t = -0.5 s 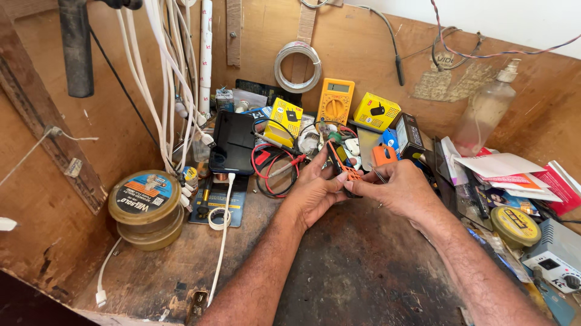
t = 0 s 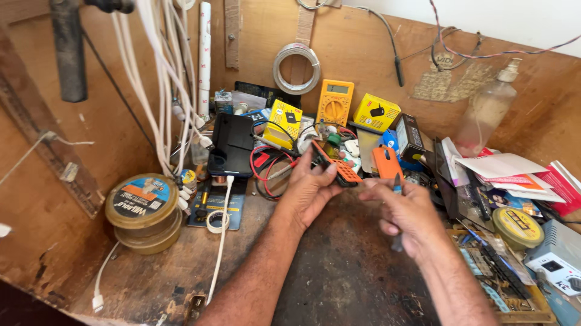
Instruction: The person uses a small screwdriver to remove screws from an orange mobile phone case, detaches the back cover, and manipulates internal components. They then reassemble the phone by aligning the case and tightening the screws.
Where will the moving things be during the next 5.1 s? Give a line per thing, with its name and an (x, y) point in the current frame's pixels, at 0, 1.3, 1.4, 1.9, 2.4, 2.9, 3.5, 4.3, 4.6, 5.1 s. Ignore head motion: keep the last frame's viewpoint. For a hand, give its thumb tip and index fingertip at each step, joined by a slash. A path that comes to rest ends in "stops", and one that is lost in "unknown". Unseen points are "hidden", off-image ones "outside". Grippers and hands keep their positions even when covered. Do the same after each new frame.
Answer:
orange keypad mobile phone: (337, 165) (350, 179) (347, 178) stops
small metal screwdriver: (398, 208) (387, 210) (386, 210) (399, 189) (383, 199) stops
left hand: (334, 168)/(321, 139) (358, 174)/(345, 153) (357, 176)/(345, 152) (356, 181)/(331, 146) (356, 181)/(328, 146) (355, 181)/(328, 148) (357, 180)/(330, 147) (359, 183)/(333, 145) (358, 182)/(333, 145) (358, 177)/(331, 143)
right hand: (371, 184)/(370, 185) (368, 205)/(374, 184) (367, 202)/(373, 182) (368, 202)/(378, 184) (356, 160)/(356, 154) (347, 160)/(351, 155) (348, 160)/(351, 157) (346, 152)/(352, 145) (344, 153)/(348, 147) (381, 172)/(372, 183)

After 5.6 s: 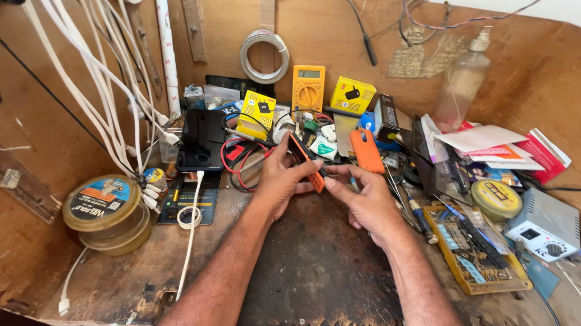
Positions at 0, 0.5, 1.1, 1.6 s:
left hand: (317, 164)/(296, 132) (331, 162)/(324, 144) (326, 158)/(316, 158) (321, 159)/(313, 160)
right hand: (328, 184)/(328, 173) (338, 178)/(336, 179) stops

